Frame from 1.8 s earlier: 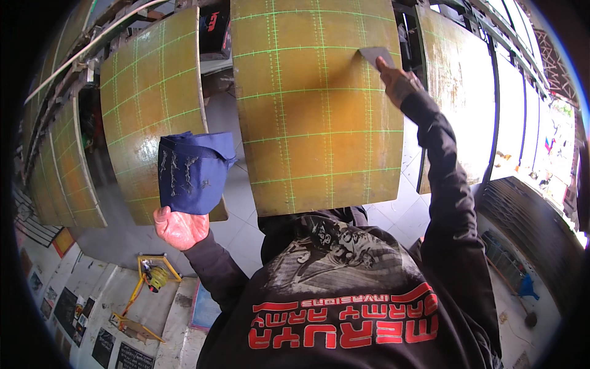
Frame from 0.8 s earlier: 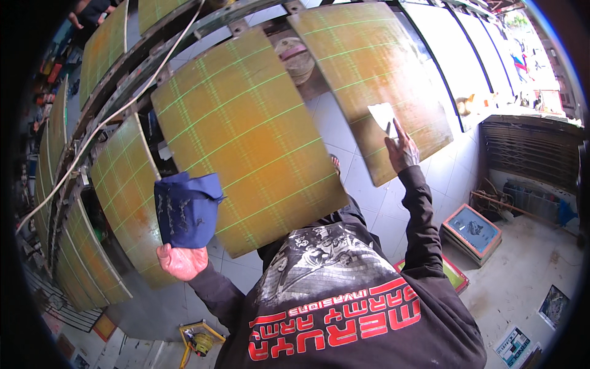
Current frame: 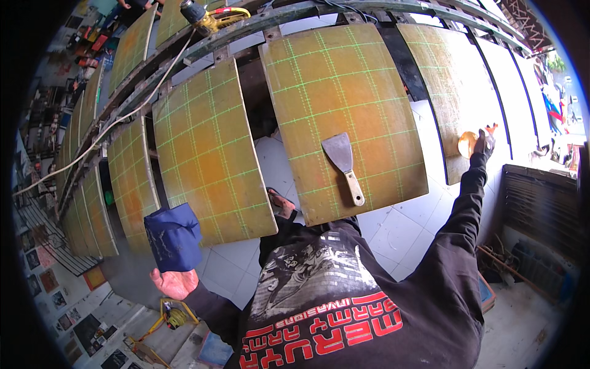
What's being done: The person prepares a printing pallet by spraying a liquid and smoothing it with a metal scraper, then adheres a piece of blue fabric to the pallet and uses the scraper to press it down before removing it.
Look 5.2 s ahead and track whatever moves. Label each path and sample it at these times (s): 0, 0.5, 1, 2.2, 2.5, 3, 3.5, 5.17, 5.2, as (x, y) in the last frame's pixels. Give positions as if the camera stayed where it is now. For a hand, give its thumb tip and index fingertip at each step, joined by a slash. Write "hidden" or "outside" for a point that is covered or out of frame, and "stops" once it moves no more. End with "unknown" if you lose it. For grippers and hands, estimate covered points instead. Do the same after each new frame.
navy blue cloth: (173, 237) (183, 247) (194, 262) (166, 268) (163, 281) (169, 292) (167, 281) (260, 258) (263, 258)
metal scraper with wooden handle: (345, 166) (345, 166) (345, 166) (345, 166) (345, 166) (345, 166) (345, 166) (424, 207) (429, 204)
orange spray bottle: (470, 143) (395, 159) (324, 230) (254, 264) (226, 245) (223, 219) (289, 152) (388, 150) (388, 150)
left hand: (153, 270)/(160, 243) (166, 282)/(169, 256) (177, 294)/(180, 268) (154, 292)/(156, 271) (155, 306)/(154, 285) (166, 316)/(162, 299) (160, 305)/(158, 287) (232, 271)/(245, 255) (234, 270)/(248, 254)
right hand: (479, 130)/(485, 130) (398, 134)/(397, 119) (304, 220)/(294, 211) (251, 241)/(247, 229) (218, 222)/(214, 209) (213, 198)/(212, 185) (284, 114)/(292, 118) (445, 208)/(440, 188) (450, 207)/(445, 188)

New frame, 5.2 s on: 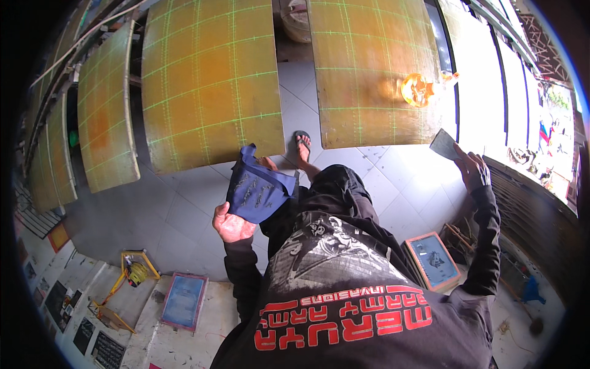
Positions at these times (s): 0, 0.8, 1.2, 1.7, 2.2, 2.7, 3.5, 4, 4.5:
navy blue cloth: (258, 189) (254, 212) (275, 188) (250, 213) (244, 188) (194, 174) (165, 132) (138, 150) (126, 158)
metal scraper with wooden handle: (451, 150) (427, 135) (389, 134) (297, 190) (283, 217) (349, 164) (337, 114) (268, 96) (252, 116)
left hand: (220, 205)/(239, 185) (226, 228)/(241, 207) (249, 201)/(267, 186) (227, 234)/(239, 209) (211, 207)/(225, 180) (159, 195)/(170, 168) (125, 145)/(147, 118) (106, 169)/(122, 141) (101, 180)/(114, 156)
right hand: (458, 163)/(456, 143) (444, 147)/(432, 134) (408, 136)/(392, 127) (333, 195)/(309, 176) (309, 205)/(312, 218) (356, 181)/(353, 157) (353, 132)/(349, 112) (303, 128)/(297, 103) (279, 151)/(277, 129)

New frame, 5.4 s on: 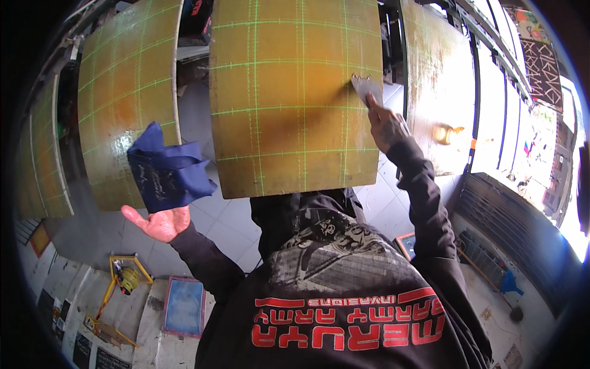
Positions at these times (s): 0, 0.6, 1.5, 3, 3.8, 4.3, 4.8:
navy blue cloth: (168, 173) (202, 180) (232, 188) (205, 199) (218, 187) (211, 186) (199, 185)
metal scraper with wooden handle: (369, 95) (371, 56) outside (363, 174) (355, 182) (364, 140) (363, 195)
left hand: (123, 214)/(143, 166) (153, 222)/(174, 175) (183, 235)/(204, 181) (144, 221)/(183, 181) (148, 198)/(196, 165) (143, 199)/(188, 168) (134, 202)/(176, 165)
right hand: (372, 123)/(370, 106) (373, 74)/(367, 61) (372, 4)/(370, 3) (362, 197)/(366, 177) (351, 199)/(355, 182) (361, 160)/(365, 142) (359, 217)/(363, 196)

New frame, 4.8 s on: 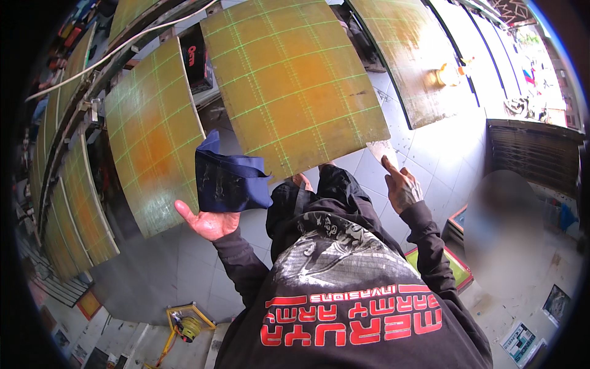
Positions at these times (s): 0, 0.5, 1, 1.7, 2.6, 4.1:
navy blue cloth: (230, 179) (234, 185) (237, 191) (283, 243) (301, 249) (310, 244)
metal scraper with wooden handle: (385, 157) (385, 171) (402, 140) (379, 70) (378, 96) (396, 124)
right hand: (391, 180)/(385, 157) (389, 190)/(384, 171) (421, 156)/(409, 143) (399, 59)/(385, 66) (401, 92)/(383, 95) (418, 126)/(398, 125)

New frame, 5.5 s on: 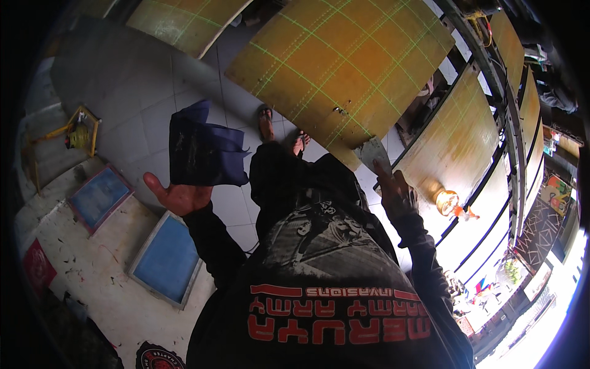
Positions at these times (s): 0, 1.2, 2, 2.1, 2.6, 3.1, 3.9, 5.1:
navy blue cloth: (205, 150) (216, 118) (239, 83) (241, 83) (241, 83) (211, 98) (172, 24) (187, 4)
metal scraper with wooden handle: (377, 160) (366, 144) (350, 94) (345, 89) (266, 68) (230, 80) (224, 51) (244, 20)
left hand: (144, 181)/(182, 138) (175, 120)/(208, 101) (214, 77)/(237, 71) (217, 75)/(240, 71) (220, 73)/(239, 68) (190, 91)/(213, 79) (134, 42)/(169, 7) (148, 22)/outside
right hand: (383, 184)/(377, 163) (380, 167)/(367, 149) (367, 111)/(351, 95) (363, 105)/(344, 90) (296, 80)/(265, 69) (256, 93)/(228, 79) (239, 58)/(231, 63) (263, 55)/(241, 18)

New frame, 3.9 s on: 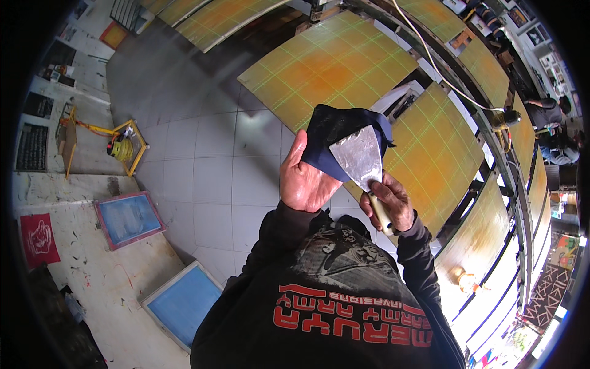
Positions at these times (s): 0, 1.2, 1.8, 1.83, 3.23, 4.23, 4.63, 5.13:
navy blue cloth: (343, 138) (364, 133) (298, 112) (293, 112) (302, 85) (380, 148) (311, 184) (371, 233)
metal scraper with wooden handle: (366, 173) (386, 156) (375, 210) (371, 210) (486, 163) (393, 227) (408, 294) (436, 309)
left hand: (301, 132)/(340, 120) (324, 124)/(361, 111) (255, 113)/(283, 96) (253, 115)/(279, 98) (270, 72)/(296, 68) (356, 127)/(382, 131) (285, 175)/(310, 166) (352, 224)/(374, 219)
right hand: (378, 184)/(369, 183) (388, 184)/(391, 159) (369, 230)/(376, 210) (365, 231)/(373, 211) (488, 158)/(489, 155) (383, 247)/(395, 228) (401, 300)/(406, 293) (431, 321)/(437, 312)

